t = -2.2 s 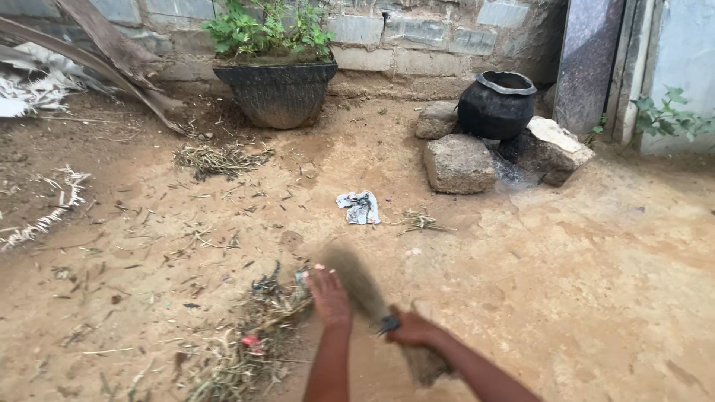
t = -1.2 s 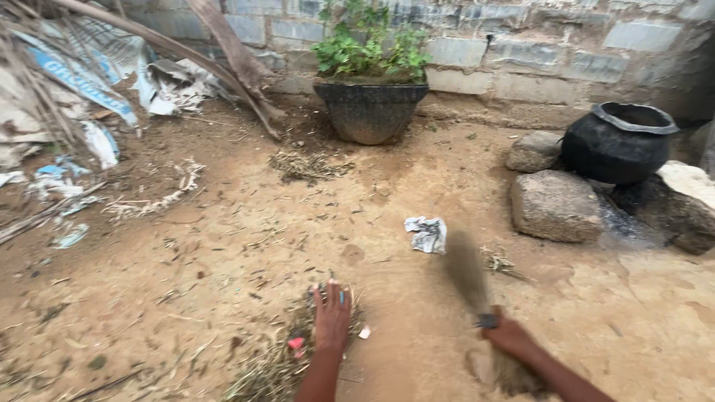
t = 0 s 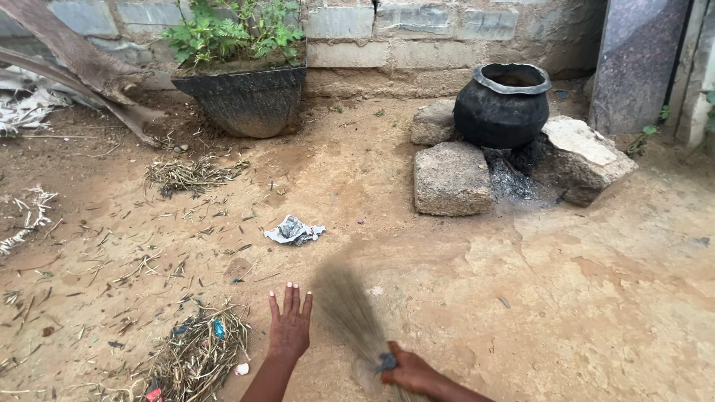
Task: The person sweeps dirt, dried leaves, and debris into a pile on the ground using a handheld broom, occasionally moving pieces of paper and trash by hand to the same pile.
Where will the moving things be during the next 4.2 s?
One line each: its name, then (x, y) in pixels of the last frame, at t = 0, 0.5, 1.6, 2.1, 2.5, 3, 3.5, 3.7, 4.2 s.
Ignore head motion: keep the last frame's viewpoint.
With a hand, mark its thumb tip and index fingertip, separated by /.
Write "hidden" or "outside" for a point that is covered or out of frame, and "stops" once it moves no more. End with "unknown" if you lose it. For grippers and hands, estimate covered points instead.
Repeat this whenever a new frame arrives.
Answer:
handheld straw broom: (363, 332) (451, 282) (407, 266) (324, 316) (391, 281) (371, 279) (311, 343) (376, 289) (344, 307)
left hand: (296, 324)/(308, 290) (295, 347)/(304, 311) (341, 349)/(345, 305) (323, 338)/(324, 294) (289, 323)/(280, 284) (240, 307)/(233, 267) (284, 275)/(287, 239) (280, 289)/(283, 256) (291, 284)/(291, 255)
right hand: (384, 368)/(394, 341) (433, 295)/(440, 307) (404, 292)/(422, 263) (347, 339)/(351, 315) (376, 300)/(397, 284) (368, 306)/(387, 279) (331, 379)/(331, 337) (378, 318)/(388, 318) (367, 354)/(371, 316)

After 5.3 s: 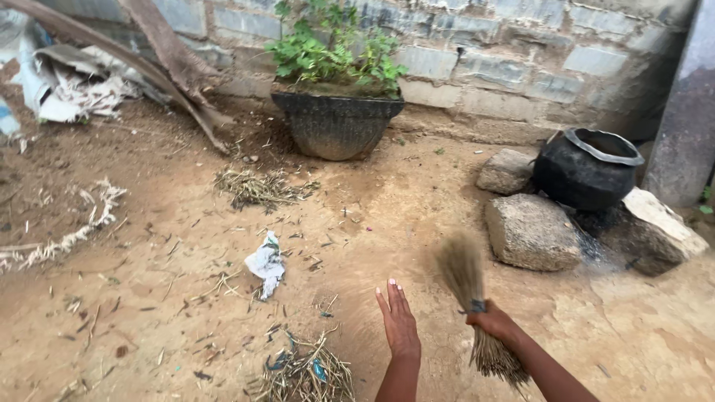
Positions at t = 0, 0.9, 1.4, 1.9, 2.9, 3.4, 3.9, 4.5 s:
handheld straw broom: (475, 301) (502, 280) (437, 281) (434, 299) (498, 265) (457, 283) (459, 276) (472, 234)
left hand: (405, 332)/(400, 293) (345, 318)/(344, 284) (368, 311)/(370, 279) (360, 308)/(360, 277) (391, 304)/(400, 275) (377, 316)/(386, 281) (383, 309)/(394, 274) (411, 255)/(385, 243)
right hand: (466, 321)/(476, 306) (492, 310)/(506, 290) (453, 309)/(456, 283) (445, 326)/(448, 298) (487, 271)/(496, 267) (443, 299)/(458, 288) (448, 285)/(463, 279) (463, 247)/(459, 243)

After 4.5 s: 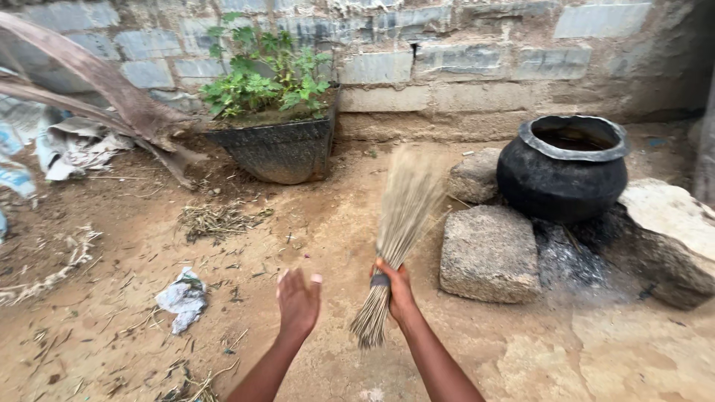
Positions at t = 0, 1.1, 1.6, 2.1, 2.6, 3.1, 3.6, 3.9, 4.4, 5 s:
handheld straw broom: (393, 246) (417, 278) (417, 280) (363, 303) (378, 295) (422, 257) (379, 275) (432, 245) (415, 235) (394, 238)
left hand: (316, 277)/(294, 267) (293, 289)/(276, 277) (320, 287)/(311, 262) (331, 263)/(321, 244) (317, 282)/(323, 254) (333, 282)/(349, 252) (299, 281)/(303, 254) (312, 288)/(320, 261) (313, 285)/(322, 257) (322, 271)/(324, 245)
right hand: (377, 263)/(383, 256) (399, 289)/(416, 281) (408, 298)/(425, 290) (372, 337)/(381, 306) (374, 320)/(394, 296) (411, 275)/(433, 256) (383, 296)/(397, 274) (417, 253)/(430, 252) (406, 251)/(413, 251) (394, 256)/(403, 236)

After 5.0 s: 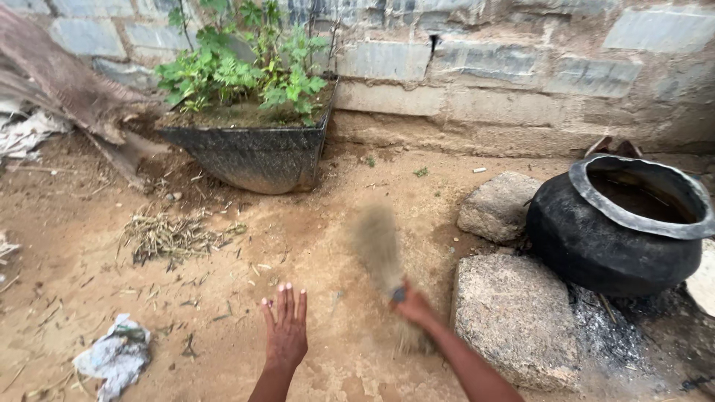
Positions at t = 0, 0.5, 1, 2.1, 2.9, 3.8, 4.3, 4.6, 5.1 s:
handheld straw broom: (391, 276) (365, 299) (411, 274) (372, 316) (365, 311) (430, 277) (372, 311) (424, 241) (389, 273)
left hand: (296, 325)/(301, 290) (281, 334)/(288, 294) (281, 329)/(291, 289) (323, 271)/(315, 243) (330, 256)/(318, 232) (364, 253)/(352, 231) (312, 286)/(304, 260) (300, 294)/(289, 271) (303, 294)/(292, 272)
right hand: (389, 302)/(401, 272) (369, 331)/(378, 297) (395, 292)/(413, 282) (384, 350)/(390, 309) (367, 343)/(383, 306) (423, 305)/(448, 271) (379, 345)/(392, 309) (422, 271)/(433, 253) (397, 295)/(405, 268)

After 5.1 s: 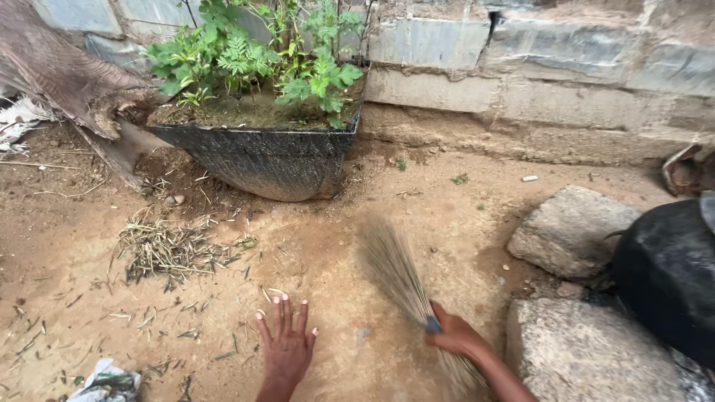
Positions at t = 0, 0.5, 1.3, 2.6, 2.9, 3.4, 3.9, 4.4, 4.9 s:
handheld straw broom: (417, 304) (422, 245) (374, 252) (445, 284) (381, 325) (376, 260) (411, 265) (375, 309) (330, 282)
left hand: (316, 330)/(304, 302) (298, 344)/(287, 316) (286, 355)/(277, 326) (318, 350)/(309, 320) (298, 350)/(287, 322) (283, 365)/(274, 337) (280, 362)/(269, 334) (263, 366)/(253, 337) (254, 374)/(245, 345)
right hand: (427, 335)/(436, 298) (411, 273)/(435, 250) (377, 282)/(386, 255) (434, 313)/(455, 283) (396, 364)/(405, 317) (367, 293)/(376, 285) (405, 292)/(425, 272) (386, 345)/(398, 304) (311, 314)/(339, 288)

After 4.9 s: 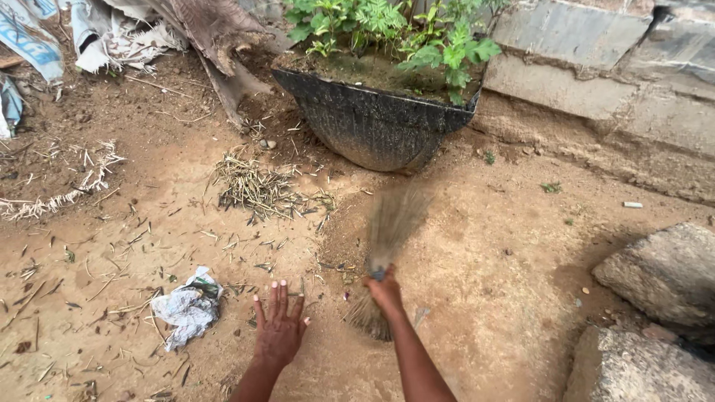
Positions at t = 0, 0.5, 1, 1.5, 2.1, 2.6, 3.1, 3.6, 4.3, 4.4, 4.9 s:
handheld straw broom: (384, 257) (434, 279) (379, 310) (397, 331) (432, 320) (267, 390) (358, 330) (341, 307) (317, 309) (354, 312) (234, 340)
left hand: (306, 320)/(301, 293) (310, 315)/(304, 289) (311, 314)/(305, 288) (332, 311)/(324, 280) (310, 337)/(307, 300) (224, 341)/(217, 305) (204, 333)/(200, 298) (150, 342)/(146, 309) (169, 329)/(162, 296) (161, 332)/(154, 300) (147, 337)/(141, 301)
right hand: (362, 282)/(390, 264) (424, 310)/(448, 285) (388, 358)/(402, 315) (390, 374)/(413, 332) (416, 354)/(444, 327) outside/(344, 360) (333, 368)/(360, 337) (328, 351)/(356, 315) (303, 353)/(335, 315) (330, 338)/(361, 315) (235, 394)/(262, 340)

